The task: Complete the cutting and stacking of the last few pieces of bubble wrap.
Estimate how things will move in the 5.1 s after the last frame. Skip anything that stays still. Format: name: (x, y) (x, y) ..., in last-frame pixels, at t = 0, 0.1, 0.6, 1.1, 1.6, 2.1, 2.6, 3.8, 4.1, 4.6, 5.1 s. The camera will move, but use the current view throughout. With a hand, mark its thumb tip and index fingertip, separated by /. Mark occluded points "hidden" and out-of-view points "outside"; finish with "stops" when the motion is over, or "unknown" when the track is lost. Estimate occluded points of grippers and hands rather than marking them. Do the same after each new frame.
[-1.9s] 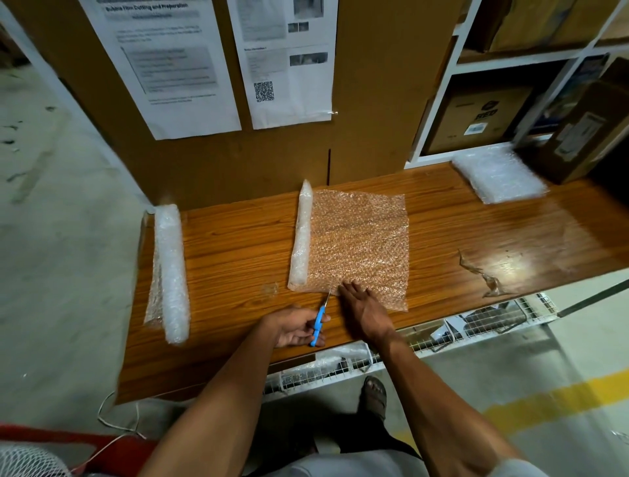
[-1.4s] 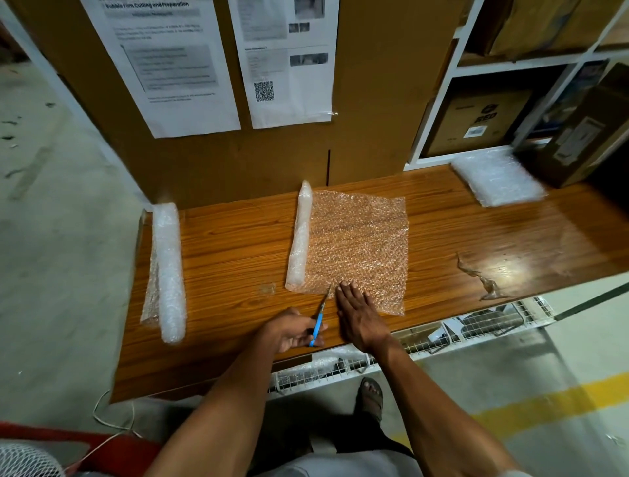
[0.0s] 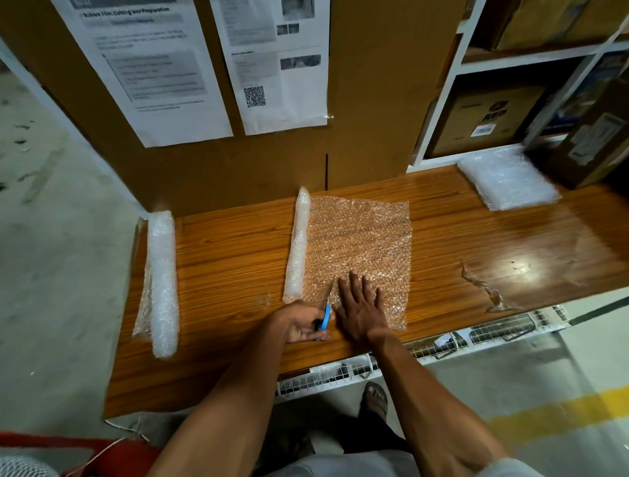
blue-handled scissors: (327, 309) (330, 306) (331, 301) (336, 299) (336, 296) (341, 291) (344, 286) (347, 281) (347, 278) (348, 279) (353, 274)
bubble wrap sheet: (370, 259) (370, 259) (372, 259) (375, 263) (375, 263) (377, 263) (379, 263) (382, 257) stops
left hand: (331, 319)/(332, 320) (334, 319)/(333, 320) (331, 315)/(334, 315) (338, 313)/(339, 317) (349, 301)/(341, 311) (354, 297)/(347, 304) (353, 297)/(344, 296) (363, 280)/(351, 296) (355, 284)/(354, 293) (355, 293)/(354, 296) (361, 279)/(359, 290)
right hand: (337, 302)/(344, 276) (337, 302)/(344, 276) (338, 305)/(344, 278) (340, 308)/(348, 280) (339, 309)/(348, 280) (343, 310)/(352, 279) (353, 301)/(366, 274) (350, 303)/(362, 265) (353, 283)/(365, 257) (354, 289)/(366, 259) (354, 292)/(367, 259)

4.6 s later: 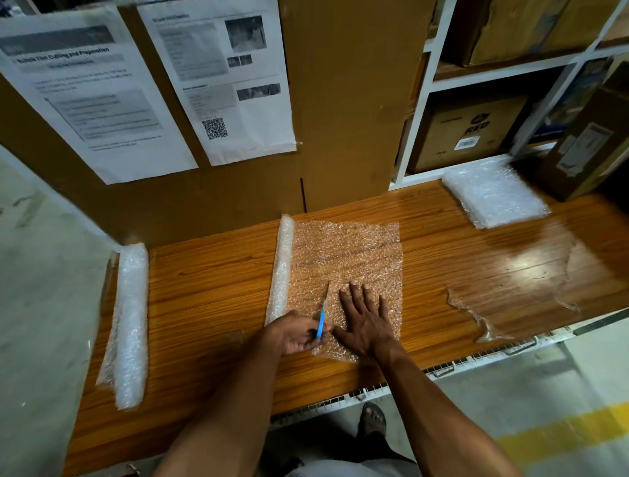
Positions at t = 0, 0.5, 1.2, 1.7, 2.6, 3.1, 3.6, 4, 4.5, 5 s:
blue-handled scissors: (322, 314) (327, 309) (328, 301) (326, 301) (333, 292) (340, 286) (342, 279) (343, 276) (344, 271) (345, 262)
left hand: (329, 330)/(330, 332) (335, 315)/(334, 326) (341, 309)/(335, 316) (339, 286)/(336, 317) (348, 293)/(336, 308) (347, 293)/(347, 302) (353, 283)/(348, 290) (348, 287)/(348, 291) (361, 259)/(349, 287) (360, 261)/(342, 273)
right hand: (330, 323)/(344, 288) (331, 327)/(346, 289) (341, 314)/(352, 285) (342, 316)/(352, 285) (358, 298)/(363, 275) (358, 300)/(366, 276) (359, 301)/(369, 277) (362, 287)/(369, 265) (361, 274)/(371, 251) (361, 273)/(373, 252)

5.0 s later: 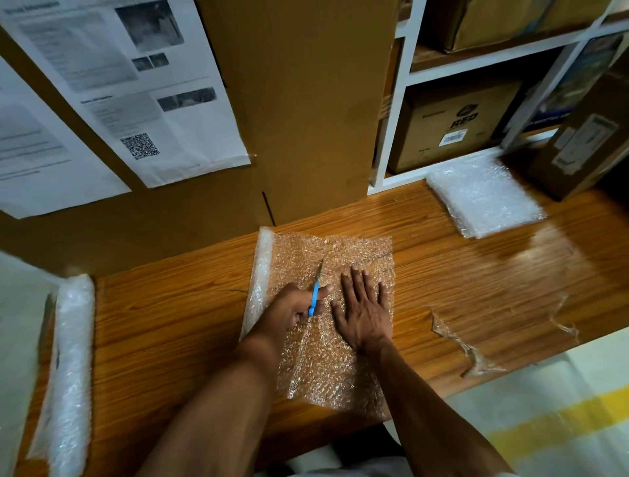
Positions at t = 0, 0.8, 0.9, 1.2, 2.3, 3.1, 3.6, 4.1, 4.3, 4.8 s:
blue-handled scissors: (316, 288) (323, 273) (323, 271) (321, 269) (321, 271) (323, 269) (327, 257) (311, 255) (305, 262) (316, 296)
left hand: (333, 288)/(315, 299) (341, 259)/(330, 288) (342, 258)/(331, 286) (339, 267)/(327, 286) (336, 280)/(327, 290) (339, 268)/(330, 287) (341, 257)/(333, 271) (330, 259)/(317, 275) (308, 277)/(300, 279) (311, 324)/(303, 312)
right hand: (335, 301)/(349, 273) (338, 291)/(349, 263) (338, 292)/(349, 263) (337, 290)/(350, 263) (338, 287)/(359, 260) (335, 286)/(357, 259) (335, 287)/(357, 259) (336, 286)/(358, 259) (337, 288)/(357, 260) (310, 289)/(314, 299)

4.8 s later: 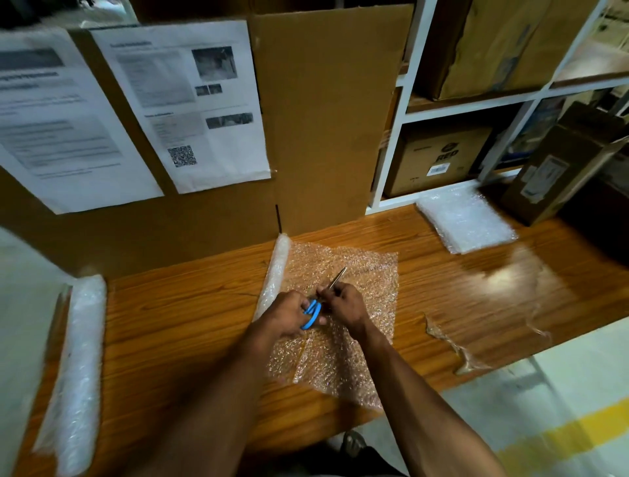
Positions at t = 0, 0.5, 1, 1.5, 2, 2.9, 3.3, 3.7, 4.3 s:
blue-handled scissors: (322, 298) (313, 307) (295, 304) (292, 315) stops
bubble wrap sheet: (352, 322) (352, 322) (352, 322) (353, 319) (357, 316) (356, 336) (355, 336) (365, 342) (461, 311)
left hand: (318, 322)/(311, 312) (301, 332)/(295, 314) (291, 319)/(283, 311) (323, 306)/(334, 296) (333, 299)/(339, 294) (330, 308)/(342, 291) (332, 294)/(331, 293) (340, 286)/(338, 295) (439, 288)/(409, 278)
right hand: (318, 290)/(321, 300) (310, 298)/(312, 306) (344, 333)/(342, 320) (378, 324)/(382, 298) (378, 311)/(385, 300) (395, 309)/(390, 299) (405, 304)/(400, 303) (404, 332)/(408, 334) (489, 308)/(482, 307)

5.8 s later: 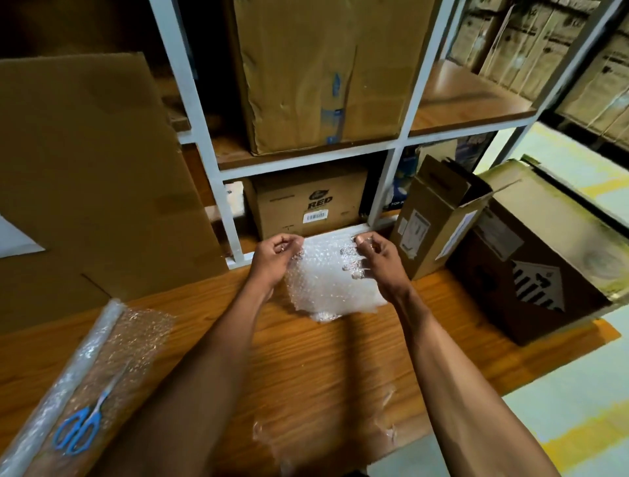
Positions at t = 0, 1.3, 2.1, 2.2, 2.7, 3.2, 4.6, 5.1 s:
bubble wrap sheet: (327, 274) (341, 273) stops
left hand: (303, 241)/(301, 240) (316, 248)/(309, 255) (329, 269)/(324, 251) (328, 266)/(316, 254) (326, 265)/(303, 253) (321, 264)/(302, 254) (296, 309)/(295, 308) (235, 341)/(239, 339)
right hand: (357, 239)/(353, 246) (363, 237)/(363, 236) (338, 260)/(328, 245) (339, 258)/(329, 243) (349, 252)/(344, 237) (352, 246)/(349, 233) (374, 275)/(373, 269) (286, 332)/(283, 322)

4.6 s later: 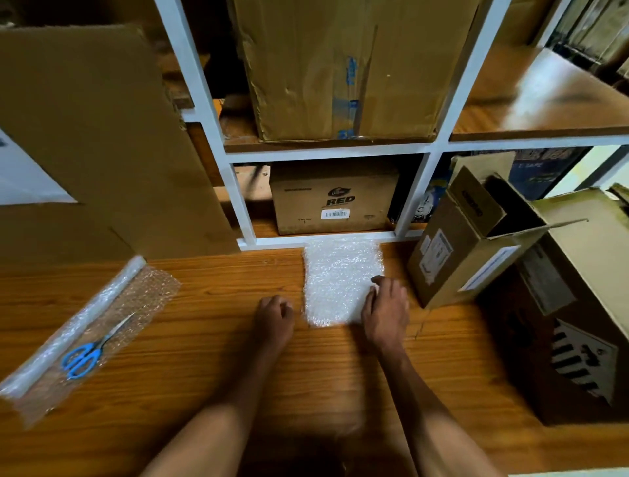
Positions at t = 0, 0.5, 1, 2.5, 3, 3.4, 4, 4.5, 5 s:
blue-handled scissors: (94, 349) (94, 349) (94, 349) (159, 377) (156, 361) (217, 368) (232, 383) stops
thin bubble wrap roll: (75, 328) (75, 328) (115, 315) (195, 327) (187, 322) (186, 322) (188, 325) (177, 316) (169, 314)
left hand: (287, 306)/(287, 305) (217, 322)/(223, 321) (80, 355)/(85, 340) (154, 380)/(152, 371) (152, 357)/(146, 358) (167, 358)/(171, 348) (119, 361)/(137, 337) (86, 372)/(101, 344) (75, 373)/(90, 345)
right hand: (375, 292)/(376, 286) (262, 327)/(264, 316) (123, 365)/(133, 351) (167, 384)/(185, 369) (179, 360)/(191, 357) (215, 357)/(215, 363) (136, 380)/(176, 357) (150, 410)/(167, 368) (116, 400)/(145, 373)

